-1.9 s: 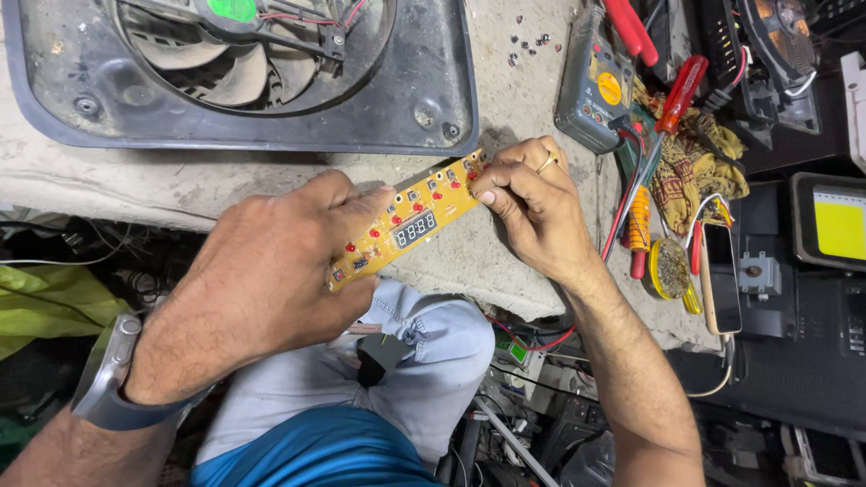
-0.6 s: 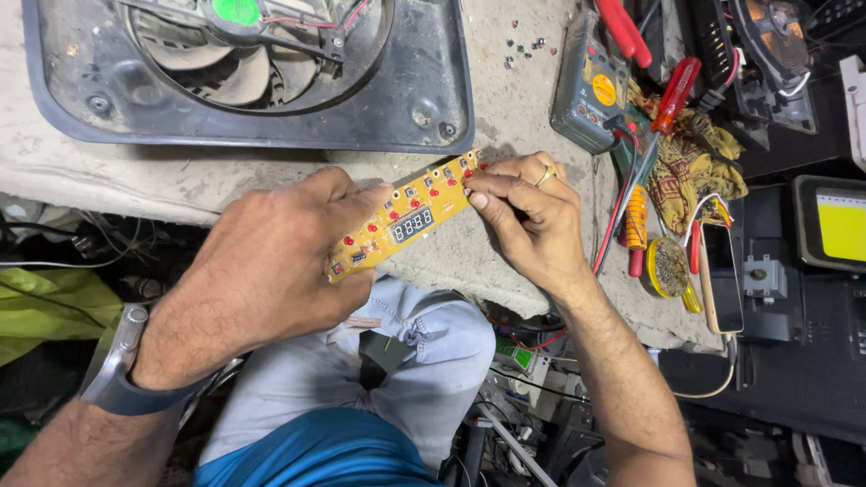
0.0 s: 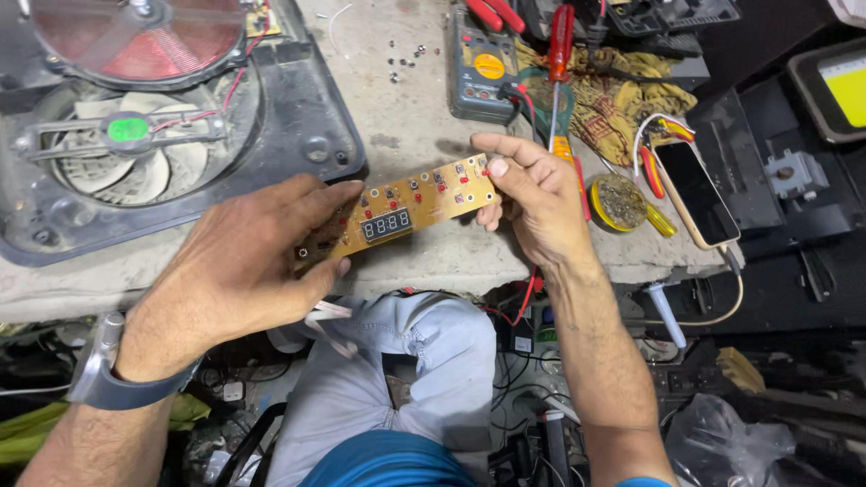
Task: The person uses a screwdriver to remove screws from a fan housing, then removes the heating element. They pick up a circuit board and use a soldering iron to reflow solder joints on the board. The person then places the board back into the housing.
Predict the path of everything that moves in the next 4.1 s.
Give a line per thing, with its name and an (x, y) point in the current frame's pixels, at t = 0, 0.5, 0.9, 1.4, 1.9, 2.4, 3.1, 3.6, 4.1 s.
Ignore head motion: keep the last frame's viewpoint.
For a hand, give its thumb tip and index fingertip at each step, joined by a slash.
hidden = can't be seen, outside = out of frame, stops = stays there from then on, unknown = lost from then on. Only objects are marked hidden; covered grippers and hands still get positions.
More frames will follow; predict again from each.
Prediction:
yellow and green display circuit board: (395, 212) (520, 201) (556, 227) (554, 240) (547, 249) (540, 247) (490, 192) (498, 185) (512, 144)
left hand: (338, 275)/(353, 186) (440, 217)/(523, 143) (529, 264)/(562, 225) (516, 258)/(545, 240) (518, 262)/(525, 246) (518, 264)/(521, 245) (505, 268)/(529, 250) (495, 249)/(533, 227) (522, 166)/(536, 133)
right hand: (499, 164)/(478, 146) (616, 234)/(591, 209) (608, 241)/(585, 216) (595, 247)/(580, 221) (583, 256)/(577, 230) (576, 255)/(570, 229) (575, 243)/(563, 222) (584, 228)/(563, 208) (585, 138)/(566, 134)

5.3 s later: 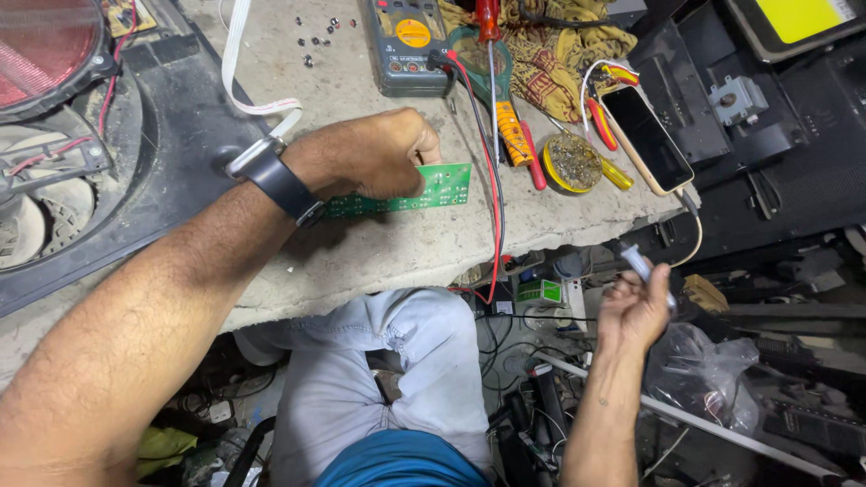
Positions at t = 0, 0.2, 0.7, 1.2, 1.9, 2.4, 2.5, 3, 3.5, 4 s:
yellow and green display circuit board: (392, 203) (395, 206) (406, 207) (402, 211) (403, 212) (402, 212) (403, 212) (403, 210) (404, 209) (436, 196)
soldering iron with pale blue handle: (633, 257) (709, 355) (541, 292) (536, 282) (538, 280) (538, 279) (537, 278) (546, 273) (636, 230) (616, 243)
left hand: (407, 190)/(425, 188) (413, 190)/(429, 184) (423, 189)/(436, 175) (425, 188)/(438, 175) (423, 189)/(430, 179) (426, 189)/(421, 176) (425, 190)/(418, 179) (425, 188)/(419, 176) (423, 191)/(429, 179) (425, 185)/(433, 164)
right hand: (683, 264)/(653, 260) (759, 366)/(708, 372) (546, 316)/(566, 298) (535, 307)/(554, 287) (535, 306)/(556, 284) (534, 307)/(555, 284) (533, 307)/(554, 284) (545, 303)/(562, 278) (651, 260)/(660, 228) (655, 263)/(655, 236)

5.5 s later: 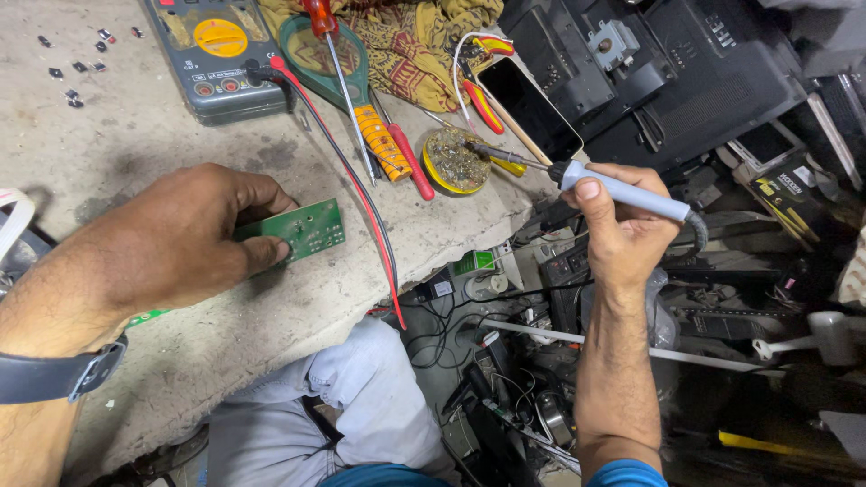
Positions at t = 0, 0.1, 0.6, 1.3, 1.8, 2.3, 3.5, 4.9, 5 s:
yellow and green display circuit board: (277, 243) (276, 244) (276, 243) (286, 236) (297, 237) (321, 234) (323, 233) (295, 249) (293, 248)
soldering iron with pale blue handle: (570, 174) (564, 174) (558, 178) (579, 177) (603, 190) (511, 199) (521, 192) (490, 226) (489, 228)
left hand: (282, 253)/(287, 235) (280, 254)/(285, 235) (282, 253)/(284, 233) (289, 252)/(294, 224) (294, 241)/(297, 207) (301, 226)/(322, 199) (303, 228)/(324, 204) (297, 226)/(318, 207) (297, 226)/(316, 208)
right hand: (586, 181)/(594, 171) (578, 184)/(588, 174) (572, 189)/(584, 177) (604, 185)/(609, 175) (627, 199)/(617, 187) (539, 212)/(533, 185) (544, 212)/(544, 176) (506, 257)/(517, 221) (509, 258)/(520, 224)

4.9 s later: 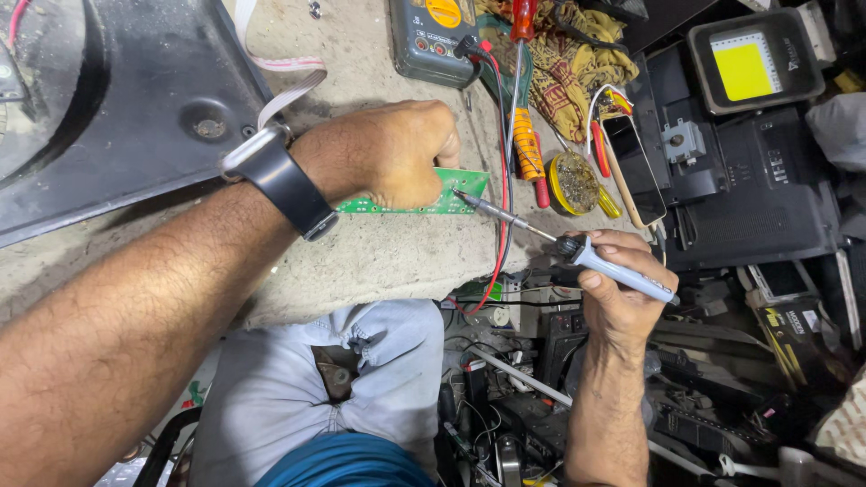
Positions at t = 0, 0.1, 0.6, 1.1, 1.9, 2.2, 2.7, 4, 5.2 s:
soldering iron with pale blue handle: (576, 250) (575, 252) (594, 277) (570, 273) (559, 269) (581, 275) (559, 272) (558, 275) (571, 264)
left hand: (417, 187)/(435, 179) (416, 187)/(433, 178) (423, 185)/(428, 182) (421, 168)/(409, 173) (423, 171)/(414, 172) (422, 169)/(414, 171) (429, 171)/(424, 173) (421, 172)/(414, 177) (419, 180)/(413, 176)
right hand: (582, 282)/(604, 254) (584, 284)/(606, 258) (603, 310)/(626, 286) (575, 313)/(597, 297) (565, 312)/(583, 300) (583, 319)/(605, 308) (563, 317)/(580, 307) (561, 321)/(577, 313) (584, 306)/(601, 290)

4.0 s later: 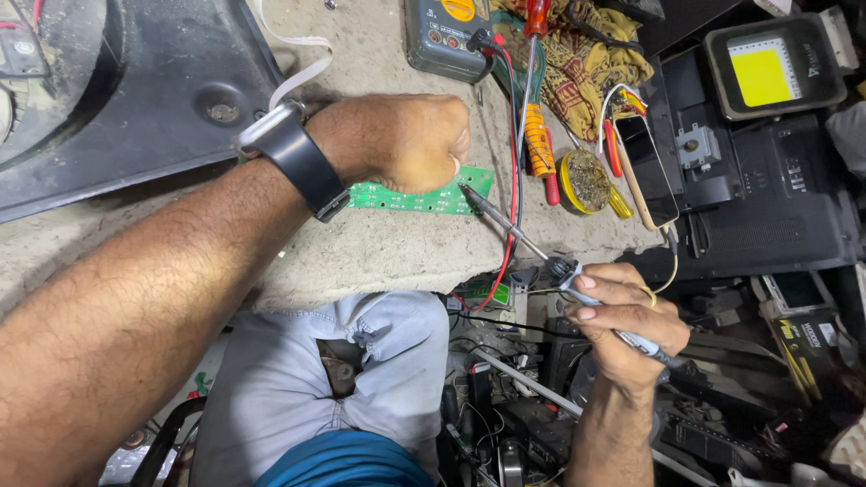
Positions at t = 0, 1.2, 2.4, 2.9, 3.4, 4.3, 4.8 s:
soldering iron with pale blue handle: (566, 275) (579, 263) (578, 272) (600, 280) (643, 291) (685, 249) (680, 239)
left hand: (430, 167)/(423, 172) (428, 174)/(422, 170) (428, 182)/(442, 174) (428, 185)/(443, 175) (432, 190)/(440, 176) (405, 203)/(408, 200) (398, 205)/(400, 207)
right hand: (568, 321)/(584, 313) (591, 306)/(609, 290) (598, 317)/(614, 299) (625, 319)/(642, 301) (662, 328)/(672, 319) (731, 262)/(728, 266) (718, 249)/(719, 256)

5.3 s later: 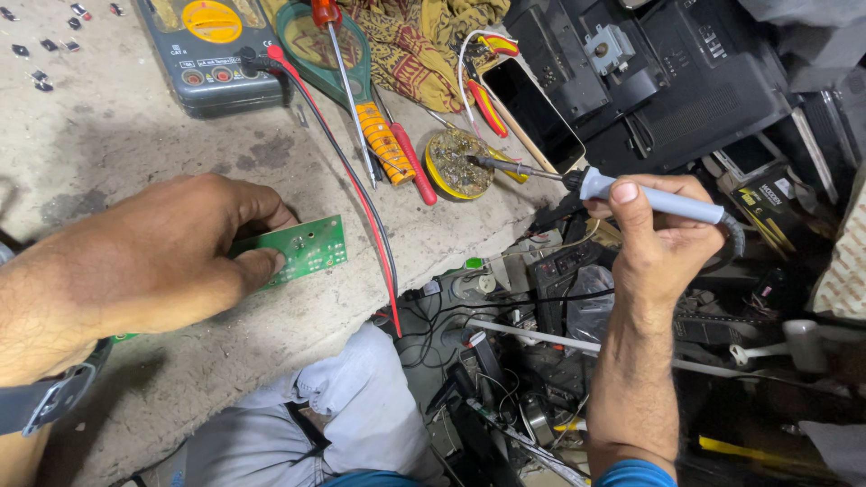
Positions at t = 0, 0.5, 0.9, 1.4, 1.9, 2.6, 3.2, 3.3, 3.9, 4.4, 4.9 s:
soldering iron with pale blue handle: (585, 183) (582, 182) (584, 177) (579, 171) (574, 172) (582, 170) (523, 208) (516, 204) (501, 183) (501, 171) (507, 176)
left hand: (269, 269)/(275, 266) (269, 267)/(274, 265) (270, 269)/(273, 270) (272, 269)/(275, 270) (269, 268)/(271, 268) (280, 261)/(289, 243) (299, 234)/(311, 211) (300, 232)/(314, 209) (294, 229)/(290, 221) (297, 228)/(291, 222) (300, 226)/(301, 219)
right hand: (622, 182)/(630, 182) (621, 184)/(628, 187) (621, 176)/(630, 178) (617, 173)/(624, 174) (610, 173)/(614, 172) (626, 173)/(627, 172) (569, 217)/(560, 198) (558, 210)/(553, 194) (539, 186)/(540, 165) (544, 169)/(544, 150) (547, 174)/(550, 156)

